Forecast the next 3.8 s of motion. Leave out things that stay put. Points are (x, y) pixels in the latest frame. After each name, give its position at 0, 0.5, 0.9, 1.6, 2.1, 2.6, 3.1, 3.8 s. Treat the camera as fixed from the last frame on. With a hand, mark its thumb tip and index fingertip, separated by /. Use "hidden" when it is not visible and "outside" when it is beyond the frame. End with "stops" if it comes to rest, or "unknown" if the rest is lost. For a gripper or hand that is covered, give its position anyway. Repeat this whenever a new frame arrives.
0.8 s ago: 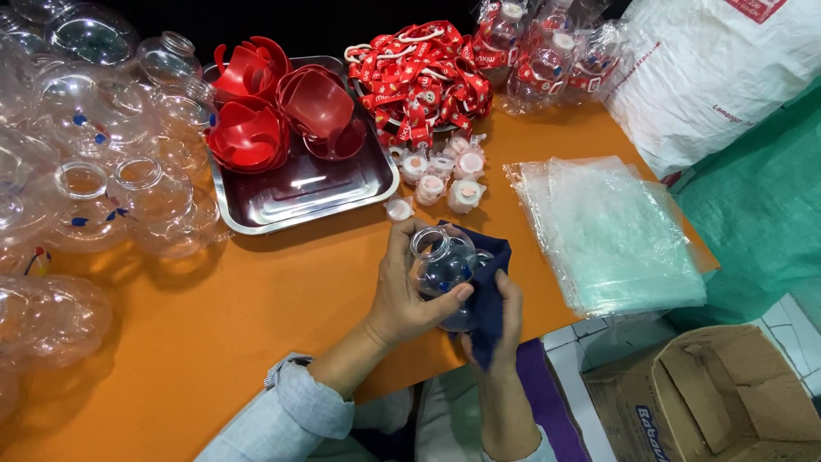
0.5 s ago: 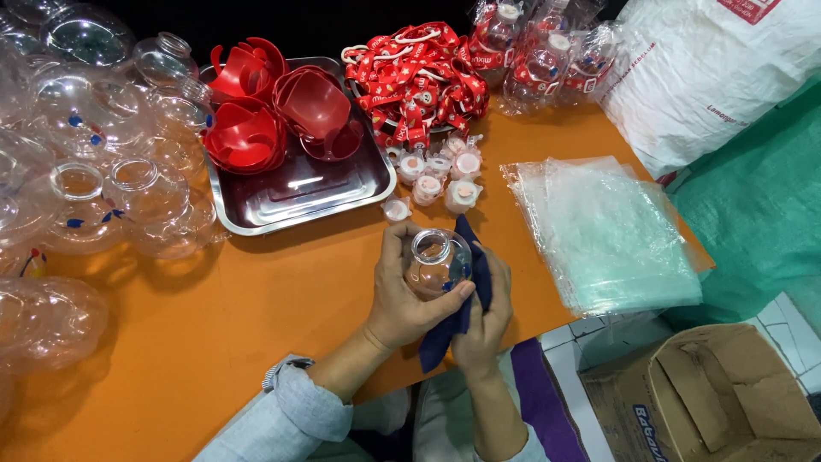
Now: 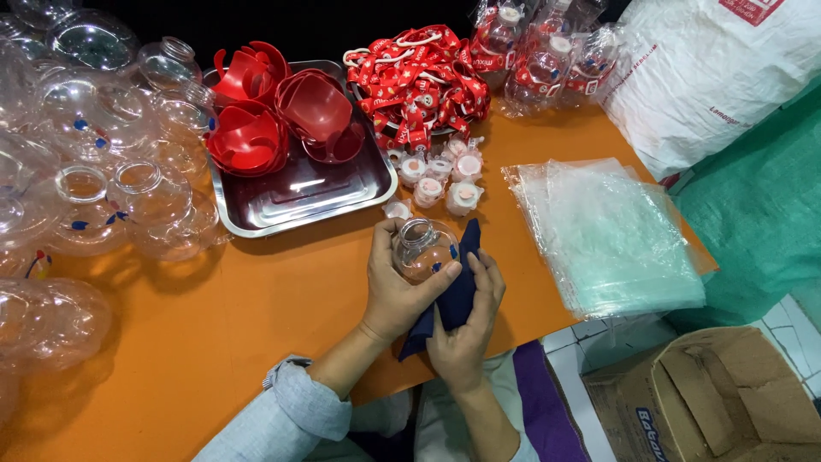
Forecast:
clear plastic bottle: (428, 258) (429, 263) (437, 271) (439, 266) (450, 282) (459, 309) (444, 274) (417, 248)
dark blue cloth: (453, 294) (463, 298) (477, 310) (465, 302) (462, 333) (497, 321) (489, 289) (451, 278)
left hand: (455, 266)/(416, 230) (438, 266)/(420, 225) (447, 269)/(430, 229) (467, 281)/(438, 234) (478, 311)/(452, 246) (468, 312)/(462, 262) (466, 297)/(421, 238) (442, 259)/(409, 222)
right hand: (434, 293)/(475, 258) (474, 282)/(455, 259) (483, 289)/(470, 258) (447, 291)/(483, 247) (447, 305)/(456, 258) (483, 269)/(465, 271) (506, 247)/(471, 258) (414, 293)/(470, 231)

